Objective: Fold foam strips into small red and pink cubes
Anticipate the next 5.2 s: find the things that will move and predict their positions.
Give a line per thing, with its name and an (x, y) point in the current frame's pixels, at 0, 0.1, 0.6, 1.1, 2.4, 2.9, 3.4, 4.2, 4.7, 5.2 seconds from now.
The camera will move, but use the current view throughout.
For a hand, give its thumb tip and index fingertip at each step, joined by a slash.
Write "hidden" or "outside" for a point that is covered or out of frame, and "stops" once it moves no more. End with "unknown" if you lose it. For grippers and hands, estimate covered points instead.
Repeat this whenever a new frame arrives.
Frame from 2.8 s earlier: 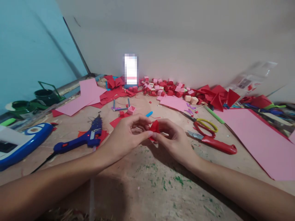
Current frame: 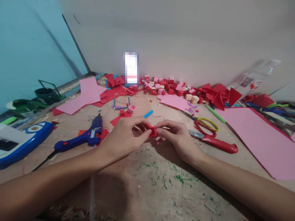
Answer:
left hand: (150, 130)/(155, 131) (151, 132)/(156, 132) (149, 131)/(155, 131) (149, 131)/(151, 137) unknown
right hand: (154, 131)/(154, 130) (154, 132)/(153, 131) (153, 132)/(153, 132) (151, 133)/(152, 134) (157, 125)/(157, 127) (155, 125)/(157, 129) (160, 131)/(161, 135) (153, 124)/(151, 126) (155, 123)/(154, 126) (152, 127)/(150, 129)

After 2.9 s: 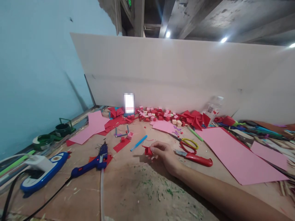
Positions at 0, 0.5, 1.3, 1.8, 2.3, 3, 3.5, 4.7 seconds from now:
right hand: (149, 148)/(150, 151) (152, 152)/(153, 155) (147, 147)/(146, 149) (148, 147)/(148, 148) (146, 149)/(146, 151) (145, 152)/(145, 153) (145, 152)/(145, 153) (147, 149)/(146, 145)

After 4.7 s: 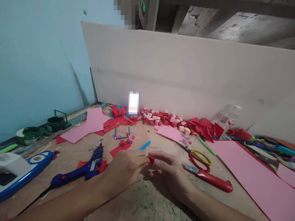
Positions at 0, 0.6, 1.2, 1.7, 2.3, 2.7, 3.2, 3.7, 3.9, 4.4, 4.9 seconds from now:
red folded foam cube: (151, 160) (152, 158) (150, 156) (159, 151) (149, 160) (147, 163) (147, 164) (145, 164) (145, 164) (146, 164) (161, 147)
small open pink box: (131, 139) (131, 139) (131, 140) (147, 159) (147, 161) hidden hidden hidden hidden hidden (148, 168)
left hand: (146, 162)/(150, 169) (148, 161)/(153, 164) (128, 144)/(136, 133) (147, 162)/(156, 148) (150, 167)/(157, 151) (151, 172)/(159, 152) (148, 172)/(159, 152) (145, 171)/(159, 152) (144, 172)/(159, 151) (146, 172)/(159, 151) (151, 177)/(157, 149)
right hand: (153, 160)/(151, 154) (154, 159)/(152, 151) (153, 158)/(151, 151) (158, 154)/(160, 148) (150, 161)/(149, 159) (150, 166)/(146, 167) (150, 168)/(145, 167) (150, 168)/(145, 168) (150, 168)/(144, 169) (151, 168)/(145, 167) (162, 149)/(160, 145)

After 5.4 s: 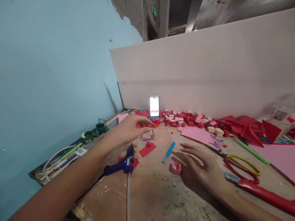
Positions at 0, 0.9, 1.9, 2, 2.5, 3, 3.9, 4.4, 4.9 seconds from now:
long pink foam strip: (120, 131) (122, 129) hidden hidden (112, 131) (131, 119) (116, 118) (192, 170) outside
red utility knife: (263, 192) (263, 192) (263, 192) (263, 192) (263, 192) (263, 192) (263, 192) (263, 192) (257, 186)
left hand: (152, 129)/(153, 127) (127, 124)/(126, 120) (130, 132)/(129, 128) (130, 131)/(129, 127) (126, 125)/(126, 122) (130, 127)/(129, 124) (124, 112)/(124, 107) (170, 197)/(198, 184) outside
right hand: (185, 155)/(178, 153) (175, 172)/(169, 173) (175, 172)/(170, 174) (175, 172)/(170, 174) (176, 171)/(170, 174) (176, 170)/(171, 174) (177, 171)/(172, 174) (198, 157)/(191, 155) (265, 194)/(256, 185)

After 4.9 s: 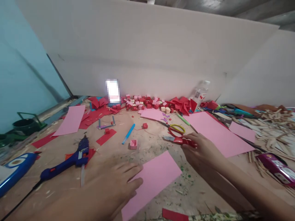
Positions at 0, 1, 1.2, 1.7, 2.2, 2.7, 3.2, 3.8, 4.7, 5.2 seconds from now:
long pink foam strip: (151, 182) (151, 176) (151, 176) (151, 176) (151, 176) (151, 176) (151, 176) (155, 183) (143, 186) (143, 186)
small pink foam square: hidden hidden hidden hidden hidden hidden (155, 151) (155, 151) (155, 151) (142, 127)
red utility knife: (181, 141) (187, 159) (183, 163) (163, 163) (171, 164) (190, 168) (194, 153) (197, 156) stops
short red foam strip: (175, 215) (175, 215) (175, 215) (175, 215) (175, 215) (175, 215) (175, 215) (175, 215) outside (178, 175)
left hand: (135, 190)/(143, 185) (144, 175)/(150, 148) (144, 180)/(147, 145) (145, 184)/(146, 146) (144, 186)/(145, 146) (144, 183)/(145, 146) (151, 189)/(154, 147) (146, 204)/(154, 175) (152, 161)/(150, 160) (134, 124)/(134, 130)
right hand: (184, 143)/(181, 140) (185, 159)/(179, 159) (179, 163)/(173, 165) (162, 163)/(156, 165) (169, 168)/(167, 171) (189, 172)/(185, 170) (195, 155)/(189, 152) outside/(170, 216) (177, 211)/(175, 218) (174, 160)/(171, 158)

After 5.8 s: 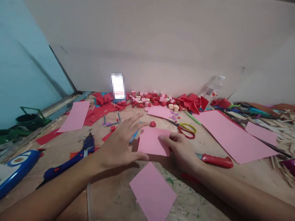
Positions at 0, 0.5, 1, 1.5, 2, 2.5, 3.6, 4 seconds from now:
small pink foam square: (154, 141) (156, 139) (152, 142) (153, 143) (153, 144) (151, 148) (153, 147) (155, 151)
left hand: (149, 154)/(149, 126) (149, 147)/(149, 139) (152, 145)/(155, 135) (150, 142)/(144, 156) (148, 141)/(140, 157) (151, 145)/(143, 160) (149, 149)/(145, 157) (151, 154)/(146, 161)
right hand: (158, 137)/(156, 141) (166, 132)/(158, 143) (157, 141)/(157, 150) (158, 140)/(158, 152) (156, 139)/(158, 154) (156, 141)/(157, 156) (151, 156)/(156, 166) (149, 157)/(156, 166)

